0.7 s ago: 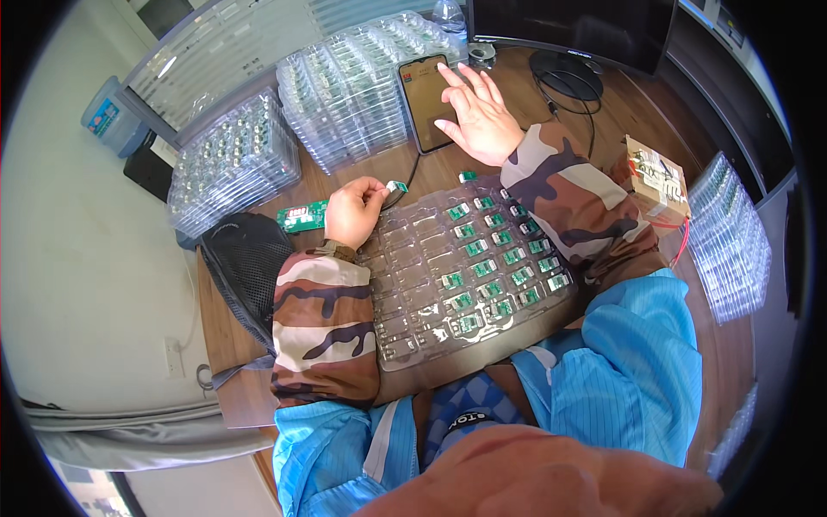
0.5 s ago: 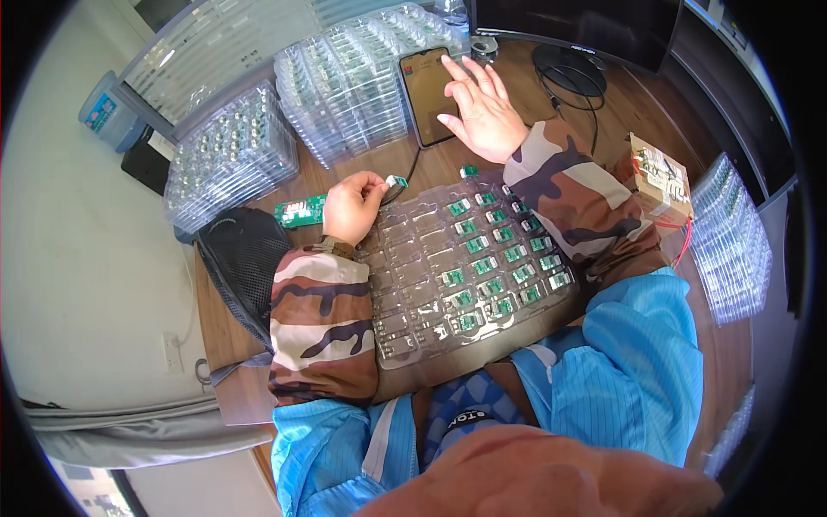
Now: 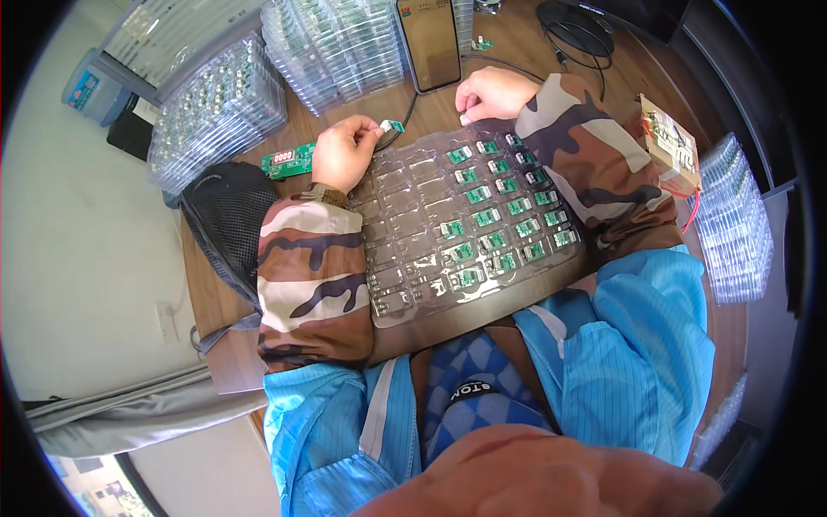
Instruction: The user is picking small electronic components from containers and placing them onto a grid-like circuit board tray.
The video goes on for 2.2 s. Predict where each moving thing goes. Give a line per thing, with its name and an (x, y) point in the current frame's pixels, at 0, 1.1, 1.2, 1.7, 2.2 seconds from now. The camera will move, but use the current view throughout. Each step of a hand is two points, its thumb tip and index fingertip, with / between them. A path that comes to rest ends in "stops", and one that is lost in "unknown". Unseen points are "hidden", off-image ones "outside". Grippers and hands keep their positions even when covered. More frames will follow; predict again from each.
right hand: (469, 119)/(468, 110) (765, 179)/(765, 174) (754, 180)/(755, 176) (747, 189)/(748, 185) (744, 190)/(746, 187)

